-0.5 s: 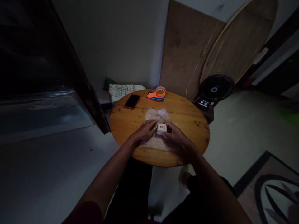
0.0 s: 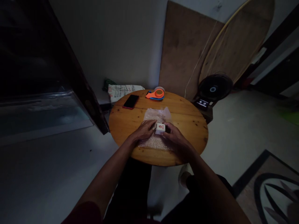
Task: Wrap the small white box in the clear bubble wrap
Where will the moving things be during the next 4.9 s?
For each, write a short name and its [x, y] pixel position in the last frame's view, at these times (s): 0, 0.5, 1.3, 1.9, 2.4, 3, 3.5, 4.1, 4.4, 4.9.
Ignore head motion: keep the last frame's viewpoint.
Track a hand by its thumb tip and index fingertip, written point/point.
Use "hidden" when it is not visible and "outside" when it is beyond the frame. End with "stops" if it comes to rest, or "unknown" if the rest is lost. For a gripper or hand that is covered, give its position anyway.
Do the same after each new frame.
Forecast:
clear bubble wrap sheet: [156, 129] [156, 129] [156, 129] [156, 129] [156, 129] [158, 124] stops
left hand: [154, 130]/[157, 121] [154, 130]/[158, 121] [153, 130]/[157, 121] [154, 149]/[155, 146] [153, 148]/[154, 148] [153, 135]/[153, 136] [156, 123]/[155, 124] [160, 126]/[158, 125] stops
right hand: [163, 134]/[161, 125] [163, 134]/[162, 125] [162, 133]/[161, 126] [165, 135]/[162, 125] [164, 135]/[162, 126] [170, 126]/[165, 121] [165, 130]/[164, 123] [165, 125]/[166, 126] stops

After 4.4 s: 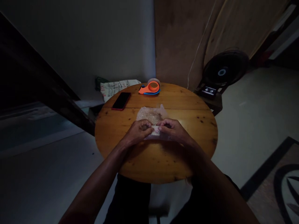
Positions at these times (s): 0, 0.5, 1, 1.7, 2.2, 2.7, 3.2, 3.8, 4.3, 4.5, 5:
clear bubble wrap sheet: [153, 124] [153, 125] [153, 126] [153, 126] [153, 126] [150, 126] stops
left hand: [153, 129]/[151, 130] [153, 129]/[151, 130] [153, 130]/[153, 126] [152, 131]/[155, 125] [152, 130]/[156, 129] [151, 130]/[153, 121] [143, 133]/[144, 130] [140, 132]/[132, 135] [140, 132]/[137, 132] [146, 130]/[142, 131] [147, 130]/[145, 131]
right hand: [159, 128]/[161, 129] [159, 127]/[160, 129] [160, 126]/[161, 127] [161, 125]/[161, 124] [163, 124]/[160, 122] [155, 134]/[151, 132] stops

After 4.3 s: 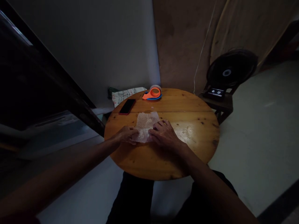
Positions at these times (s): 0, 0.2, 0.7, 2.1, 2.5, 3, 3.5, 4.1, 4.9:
clear bubble wrap sheet: [147, 128] [147, 128] [149, 128] [155, 126] [155, 126] [153, 126] [153, 126] [154, 126] [156, 128]
left hand: [141, 133]/[139, 133] [145, 130]/[143, 132] [147, 132]/[146, 133] [154, 134]/[155, 133] [153, 134]/[155, 133] [152, 133]/[154, 132] [153, 142]/[154, 132] [151, 137]/[155, 133] [153, 138]/[156, 135]
right hand: [152, 135]/[151, 133] [151, 135]/[151, 133] [152, 134]/[151, 133] [161, 131]/[156, 126] [161, 129]/[159, 127] [158, 131]/[157, 130] [158, 131]/[157, 130] [159, 130]/[158, 130] [167, 131]/[171, 124]

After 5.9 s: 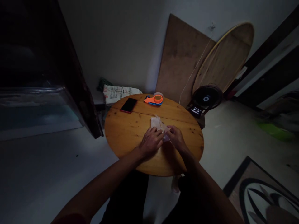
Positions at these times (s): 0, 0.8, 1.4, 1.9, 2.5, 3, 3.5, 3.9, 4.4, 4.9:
left hand: [162, 140]/[165, 136] [157, 137]/[161, 138] [161, 135]/[159, 136] [159, 136]/[159, 136] [160, 136]/[164, 133] [160, 136]/[165, 135] [160, 136]/[165, 134] [161, 136]/[165, 134] [161, 136]/[165, 134] [159, 135]/[158, 129]
right hand: [166, 131]/[166, 128] [164, 136]/[161, 128] [165, 136]/[161, 124] [166, 131]/[163, 128] [164, 130]/[160, 124] [165, 125]/[164, 123] [161, 123]/[160, 124] [160, 122]/[160, 124] [162, 124]/[161, 123] [164, 131]/[162, 129]

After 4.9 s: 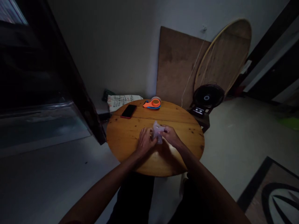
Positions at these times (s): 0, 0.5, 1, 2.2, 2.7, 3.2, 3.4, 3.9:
clear bubble wrap sheet: [158, 133] [158, 138] [157, 140] [159, 138] stops
left hand: [156, 137]/[154, 131] [155, 137]/[156, 134] [156, 140]/[158, 138] [159, 136]/[160, 134] [159, 136]/[160, 131] [159, 135]/[158, 132] [159, 135]/[159, 132] [160, 132]/[160, 132]
right hand: [159, 132]/[158, 131] [162, 137]/[158, 134] [162, 142]/[157, 138] [163, 137]/[161, 137] [162, 136]/[160, 132] [162, 137]/[160, 134] [162, 137]/[160, 133] [163, 135]/[159, 132]

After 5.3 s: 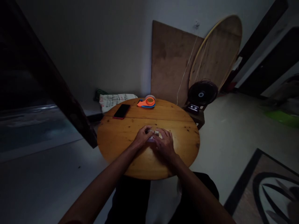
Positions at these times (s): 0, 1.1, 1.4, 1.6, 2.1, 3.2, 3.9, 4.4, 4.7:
right hand: [155, 138]/[152, 136] [155, 138]/[155, 134] [155, 139]/[155, 131] [156, 139]/[156, 131] [160, 136]/[158, 130] [156, 132]/[154, 132] [155, 140]/[154, 135] [155, 139]/[157, 131] [155, 139]/[156, 129]

